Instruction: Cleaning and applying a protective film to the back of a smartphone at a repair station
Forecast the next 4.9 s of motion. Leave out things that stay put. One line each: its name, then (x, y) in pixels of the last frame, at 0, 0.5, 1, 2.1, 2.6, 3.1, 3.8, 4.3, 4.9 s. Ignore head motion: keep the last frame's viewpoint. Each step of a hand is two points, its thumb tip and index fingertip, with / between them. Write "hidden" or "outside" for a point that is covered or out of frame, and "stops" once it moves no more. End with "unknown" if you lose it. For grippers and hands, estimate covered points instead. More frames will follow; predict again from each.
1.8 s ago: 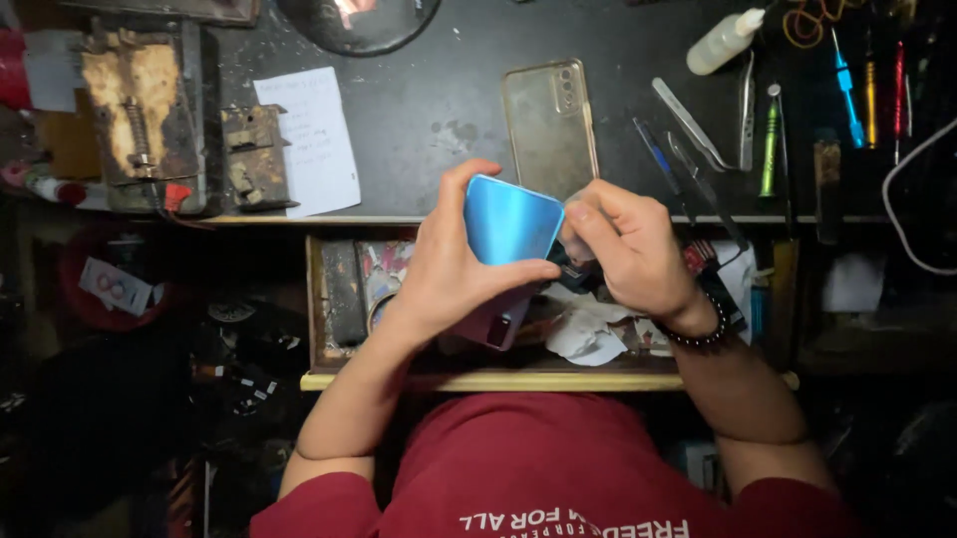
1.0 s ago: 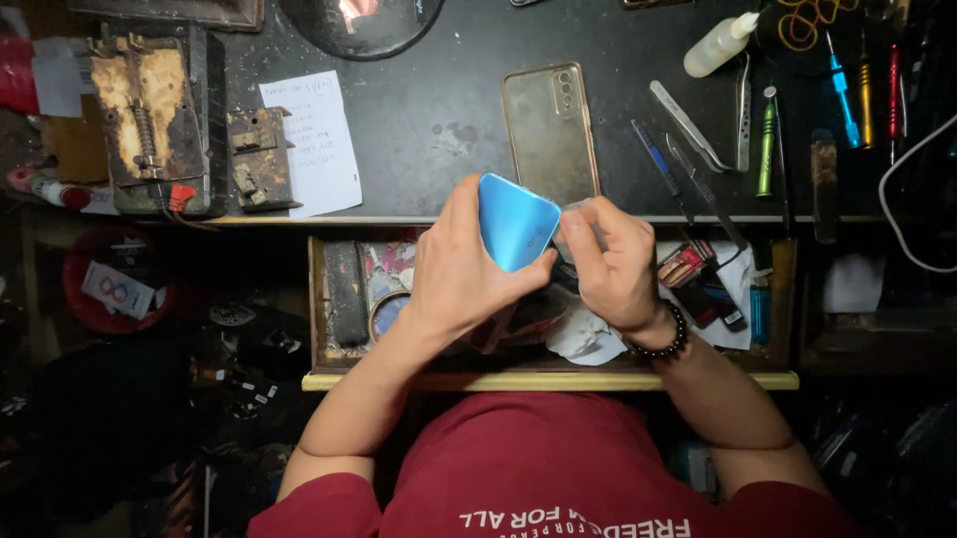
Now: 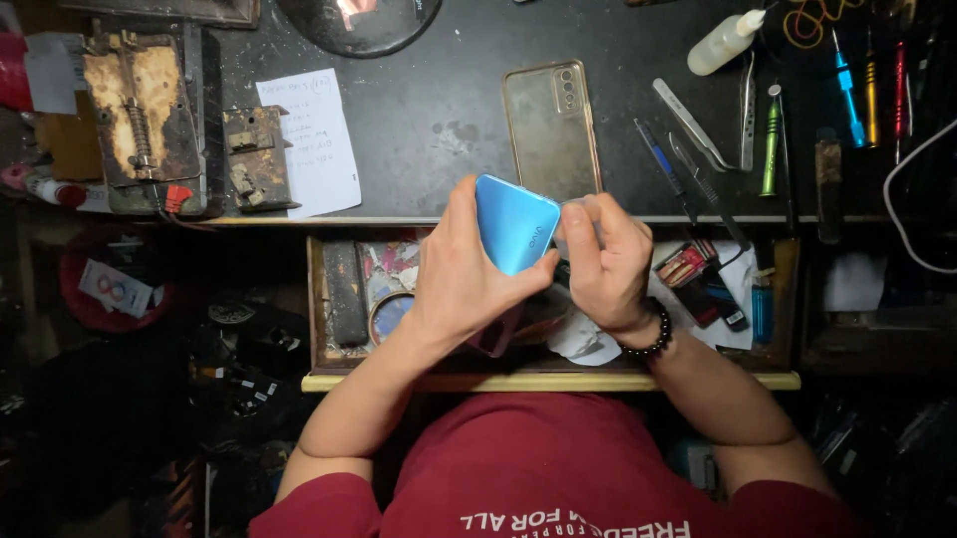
blue smartphone: (508, 257) (513, 258) (514, 258) (523, 265) (518, 262) (519, 262) (521, 263) (526, 269) (520, 261)
clear plastic film: (574, 227) (576, 239) (577, 239) (583, 256) (576, 251) (575, 250) (576, 246) (579, 251) (571, 246)
left hand: (553, 261)/(481, 179) (549, 272)/(493, 185) (551, 272)/(494, 189) (548, 290)/(513, 193) (549, 284)/(505, 191) (547, 286)/(509, 191) (553, 288)/(510, 194) (555, 295)/(520, 201) (545, 291)/(511, 193)
right hand: (575, 205)/(567, 241) (561, 218)/(583, 242) (568, 214)/(587, 243) (576, 241)/(592, 266) (576, 230)/(587, 265) (573, 231)/(587, 261) (570, 226)/(593, 257) (570, 235)/(601, 261) (573, 225)/(586, 259)

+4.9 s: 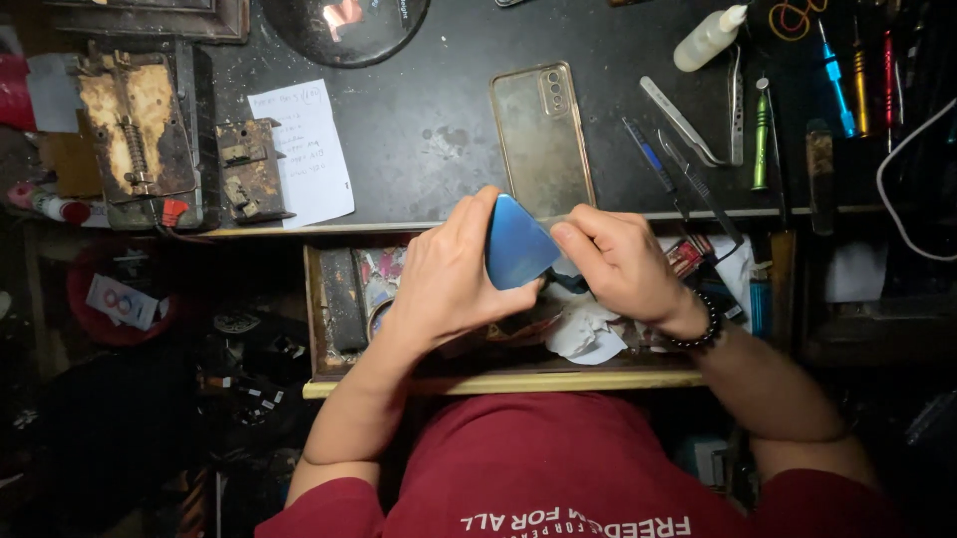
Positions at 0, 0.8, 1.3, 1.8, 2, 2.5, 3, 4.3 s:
left hand: (538, 292)/(500, 196) (544, 298)/(511, 204) (538, 300)/(509, 199) (547, 306)/(517, 207) (549, 297)/(514, 204) (553, 303)/(515, 206) (551, 304)/(521, 207) (558, 299)/(517, 209)

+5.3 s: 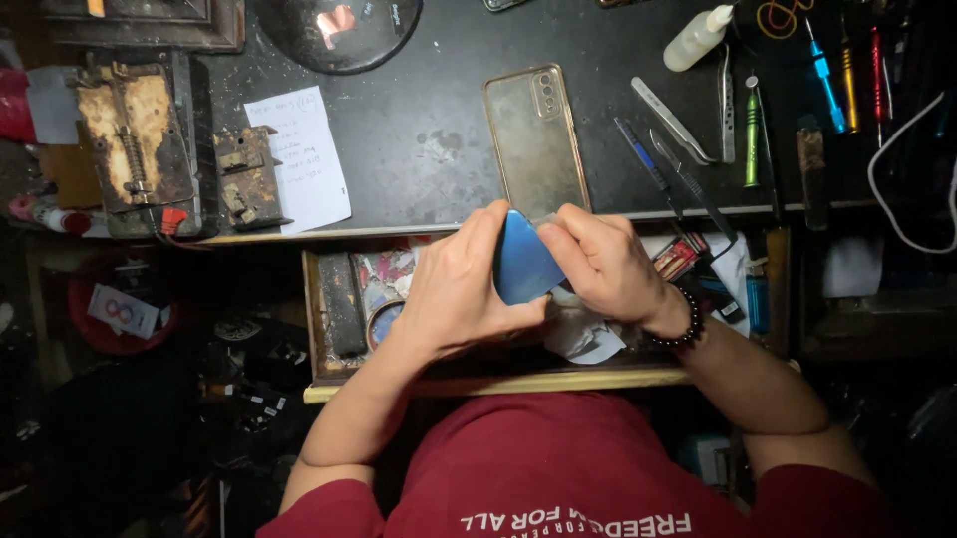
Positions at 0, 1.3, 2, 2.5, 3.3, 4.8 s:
blue smartphone: (517, 273) (517, 269) (506, 259) stops
small translucent dropper bottle: (697, 39) (697, 39) (697, 40) (643, 175) (587, 245) (703, 18)
left hand: (550, 304)/(512, 209) (547, 303)/(515, 203) (535, 281)/(498, 192) stops
right hand: (545, 227)/(572, 259) (554, 225)/(558, 251) (693, 55)/(744, 14) (632, 201)/(638, 128) (573, 259)/(570, 218) (686, 41)/(722, 18)

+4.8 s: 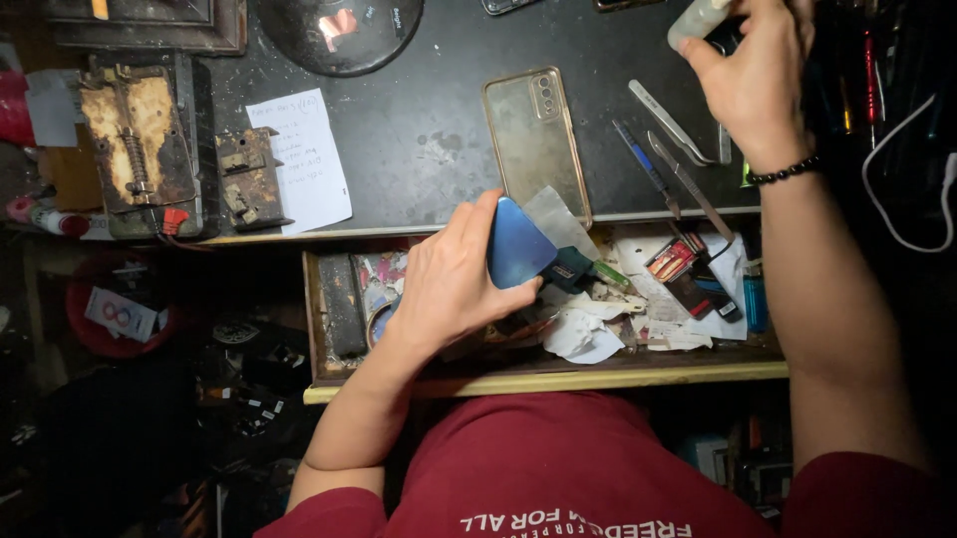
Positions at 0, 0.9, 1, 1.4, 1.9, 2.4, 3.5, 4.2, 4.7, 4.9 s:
blue smartphone: (510, 259) (522, 275) (523, 276) (525, 274) (529, 280) (527, 280) (440, 207) (435, 199) stops
clear plastic film: (561, 223) (551, 234) (551, 233) (554, 229) (552, 228) (550, 228) (556, 243) (552, 231) (547, 242) (547, 245)
left hand: (535, 283)/(499, 193) (549, 309)/(517, 213) (547, 309)/(518, 215) (546, 311)/(520, 210) (553, 316)/(525, 219) (545, 314)/(523, 216) (332, 234)/(420, 137) (330, 208)/(448, 156) (330, 196)/(452, 156) (324, 199)/(459, 161)
right hand: (682, 43)/(718, 21) (554, 236)/(575, 260) (556, 235)/(576, 259) (555, 228)/(578, 263) (552, 228)/(576, 255) (545, 230)/(560, 257) (548, 214)/(529, 235) (542, 227)/(537, 266) (539, 234)/(553, 278) (543, 240)/(557, 279)

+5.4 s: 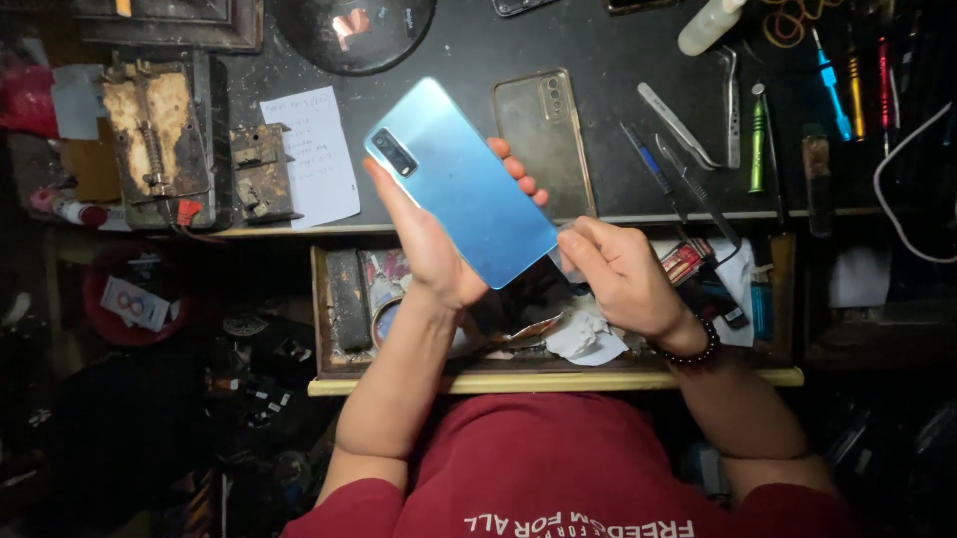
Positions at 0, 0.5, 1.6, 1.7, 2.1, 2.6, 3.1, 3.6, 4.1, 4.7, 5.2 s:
blue smartphone: (461, 184) (461, 190) (469, 197) (467, 196) (469, 201) (478, 209) (487, 210) (495, 213) (485, 227) (495, 240) (510, 256)
clear plastic film: (568, 251) (563, 254) (560, 269) (560, 267) (562, 275) (571, 283) (568, 271) (565, 244) (556, 255) (559, 253) (566, 234)
left hand: (365, 159)/(501, 152) (367, 164)/(502, 161) (383, 159)/(512, 168) (381, 163)/(507, 164) (387, 164)/(516, 175) (398, 165)/(527, 188) (409, 165)/(535, 187) (420, 180)/(544, 188) (414, 166)/(469, 113) (462, 165)/(477, 149) (487, 178)/(502, 165)
right hand: (566, 234)/(575, 272) (557, 236)/(575, 270) (562, 247)/(588, 282) (563, 243)/(583, 281) (552, 249)/(580, 279) (554, 261)/(589, 289) (559, 250)/(586, 285) (561, 217)/(576, 265) (551, 233)/(564, 274) (551, 238)/(559, 271) (561, 220)/(569, 256)

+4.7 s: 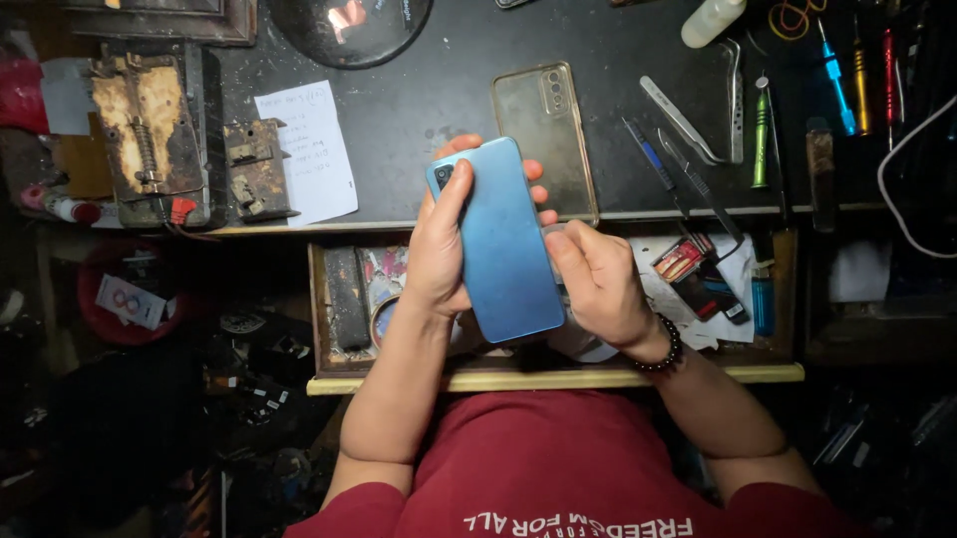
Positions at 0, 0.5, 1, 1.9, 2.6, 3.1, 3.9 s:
blue smartphone: (498, 239) (513, 255) stops
clear plastic film: (562, 251) (570, 233) (571, 225) (576, 239) stops
small translucent dropper bottle: (713, 18) (713, 18) (713, 18) (713, 18) (695, 81) (614, 250) (628, 218)
left hand: (465, 163)/(479, 146) (490, 176)/(505, 162) (508, 194)/(502, 158) (504, 186)/(501, 152) (473, 165)/(492, 153) (481, 167)/(505, 156) (476, 167)/(501, 155)
right hand: (555, 237)/(563, 270) (565, 218)/(573, 255) (574, 210)/(577, 246) (619, 183)/(591, 212) (672, 108)/(706, 62) (595, 265)/(593, 219) (619, 237)/(627, 161)

